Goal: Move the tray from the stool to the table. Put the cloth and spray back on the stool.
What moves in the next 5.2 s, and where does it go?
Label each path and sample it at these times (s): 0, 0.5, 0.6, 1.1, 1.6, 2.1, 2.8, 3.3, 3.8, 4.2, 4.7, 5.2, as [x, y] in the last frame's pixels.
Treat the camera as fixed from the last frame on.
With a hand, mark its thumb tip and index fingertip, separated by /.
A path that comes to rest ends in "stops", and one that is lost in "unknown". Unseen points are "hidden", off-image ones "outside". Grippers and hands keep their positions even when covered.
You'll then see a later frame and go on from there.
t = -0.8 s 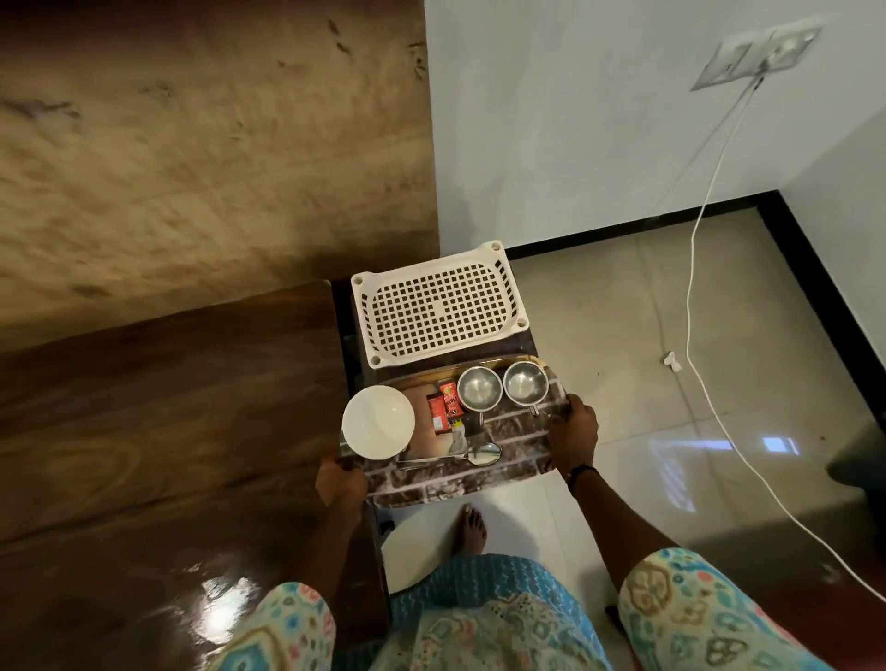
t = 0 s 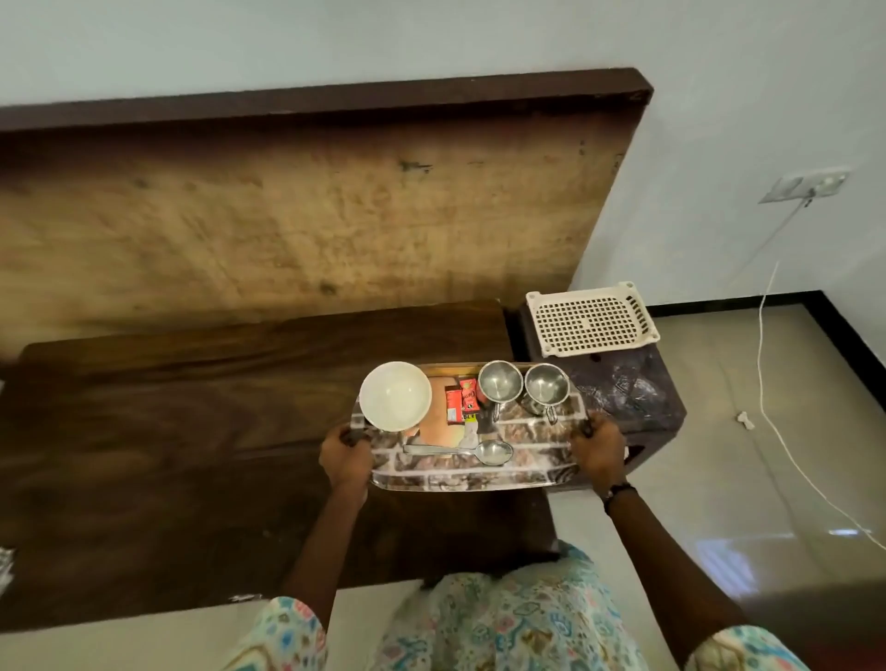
brick-patterned tray with dishes: [469, 427] [320, 476] [293, 494] [203, 531] [228, 469] [242, 449] [228, 451] stops
left hand: [363, 441]/[352, 427] [197, 491]/[192, 488] [162, 516]/[160, 508] [81, 560]/[81, 551] [144, 504]/[156, 493] [155, 479]/[165, 473] [138, 470]/[137, 466] [182, 474]/[179, 469] [264, 472]/[272, 461] [272, 462]/[272, 453] [57, 532]/[50, 525] outside
right hand: [578, 435]/[575, 428] [440, 475]/[444, 458] [414, 489]/[419, 474] [312, 520]/[322, 505] [298, 457]/[309, 450] [310, 443]/[323, 436] [299, 446]/[308, 433] [309, 458]/[313, 441] [397, 470]/[398, 451] [387, 454]/[386, 435] [149, 486]/[144, 468] outside

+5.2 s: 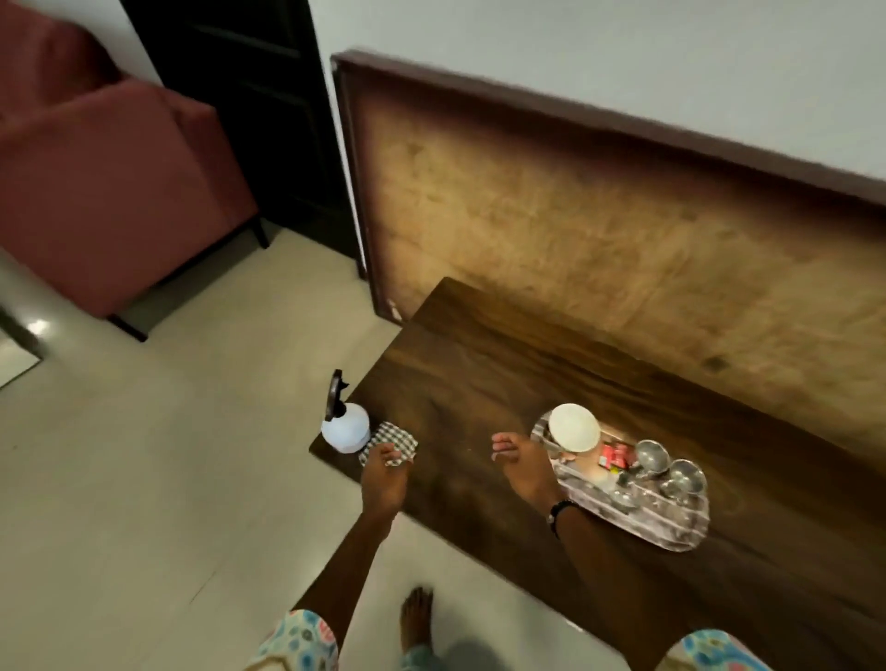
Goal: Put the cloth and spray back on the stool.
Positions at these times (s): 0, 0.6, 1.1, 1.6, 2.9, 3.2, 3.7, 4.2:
white spray bottle with black trigger: [343, 422] [348, 421] [358, 428] [496, 447] outside outside outside outside
checkered cloth: [392, 443] [384, 450] [389, 447] [558, 456] outside outside outside outside
left hand: [406, 466]/[401, 451] [362, 406]/[341, 385] [369, 409]/[357, 389] [521, 429]/[513, 403] outside outside outside outside
right hand: [500, 461]/[490, 448] [386, 448]/[408, 428] [382, 446]/[400, 436] [557, 471]/[563, 449] outside outside outside outside

